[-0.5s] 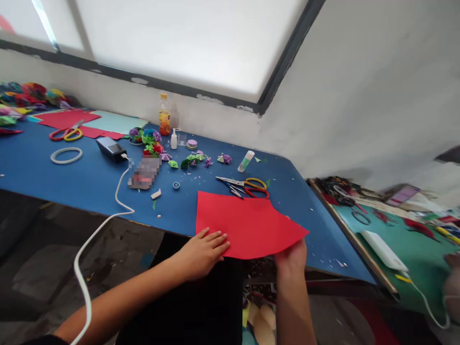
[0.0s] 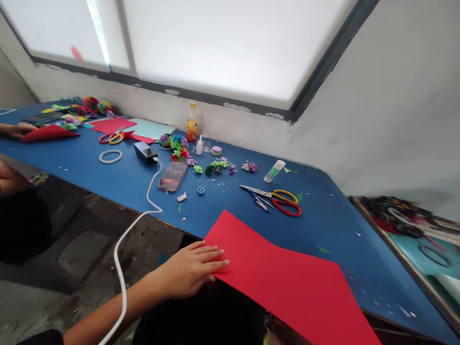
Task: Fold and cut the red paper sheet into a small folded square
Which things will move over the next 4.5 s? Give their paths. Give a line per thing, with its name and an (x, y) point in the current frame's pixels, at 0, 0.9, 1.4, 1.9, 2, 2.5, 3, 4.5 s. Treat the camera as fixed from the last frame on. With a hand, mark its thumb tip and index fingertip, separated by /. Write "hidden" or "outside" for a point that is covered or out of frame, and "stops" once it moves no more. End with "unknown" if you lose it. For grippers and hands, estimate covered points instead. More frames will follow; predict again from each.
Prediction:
red paper sheet: (280, 280) (257, 254) (265, 236) (250, 225) (241, 223) (232, 217) (231, 218) (227, 217)
left hand: (213, 274)/(229, 263) (223, 272)/(223, 237) (230, 262)/(221, 223) (231, 252)/(223, 217) (230, 252)/(223, 217) (223, 251)/(218, 212) (219, 248)/(221, 224) (202, 240)/(204, 228)

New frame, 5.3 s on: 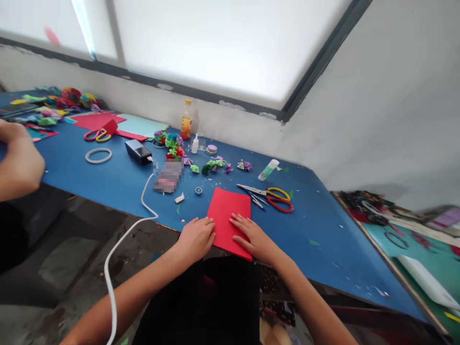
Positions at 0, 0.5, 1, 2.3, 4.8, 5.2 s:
red paper sheet: (229, 218) (227, 215) (225, 217) (220, 207) (220, 207) (223, 213)
large scissors with red and yellow handles: (269, 196) (269, 196) (269, 196) (269, 196) (285, 183) (239, 197)
left hand: (215, 230)/(216, 228) (251, 235)/(238, 228) (253, 238)/(237, 228) (252, 237)/(245, 220) (254, 259)/(244, 233) (257, 264)/(250, 241)
right hand: (234, 236)/(228, 219) (252, 231)/(249, 230) (248, 205)/(248, 206) (238, 197)/(236, 195) (287, 192)/(290, 190) (240, 200)/(246, 197)

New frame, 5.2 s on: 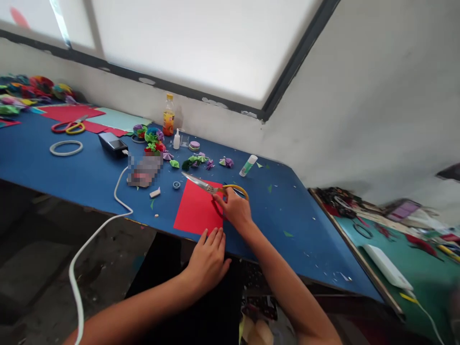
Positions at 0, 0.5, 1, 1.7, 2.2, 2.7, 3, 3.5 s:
red paper sheet: (199, 207) (198, 210) (198, 206) (220, 223) (216, 238) (193, 231) (194, 233) (235, 222)
large scissors with red and yellow handles: (217, 193) (208, 194) (213, 168) (247, 180) (265, 196) (258, 199) stops
left hand: (230, 257)/(226, 235) (227, 253)/(225, 235) (227, 253)/(225, 235) (207, 243)/(223, 234) (205, 199)/(208, 207) (183, 198)/(198, 193) (178, 208)/(180, 213) (201, 204)/(203, 210)
right hand: (217, 194)/(224, 192) (208, 195)/(214, 194) (214, 169)/(220, 171) (245, 173)/(251, 179) (268, 191)/(267, 200) (261, 192)/(262, 201) stops

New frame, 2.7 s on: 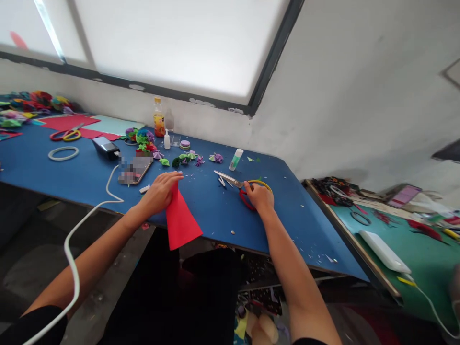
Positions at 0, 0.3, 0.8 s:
red paper sheet: (181, 220) (180, 221) (219, 209)
left hand: (168, 189)/(182, 184) (161, 196)/(163, 201) (185, 193)/(187, 198)

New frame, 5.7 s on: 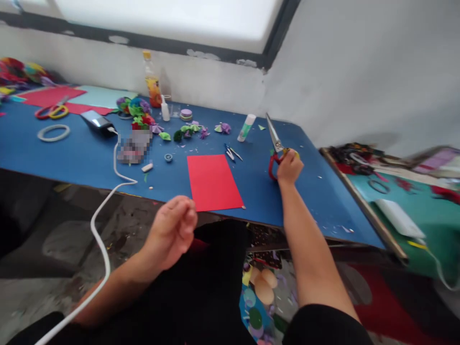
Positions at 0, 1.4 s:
left hand: (190, 202)/(194, 208) (220, 238)/(221, 237)

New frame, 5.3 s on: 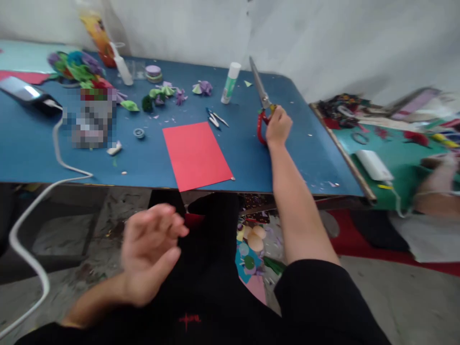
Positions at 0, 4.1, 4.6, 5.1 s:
large scissors with red and yellow handles: (265, 105) (255, 122) stops

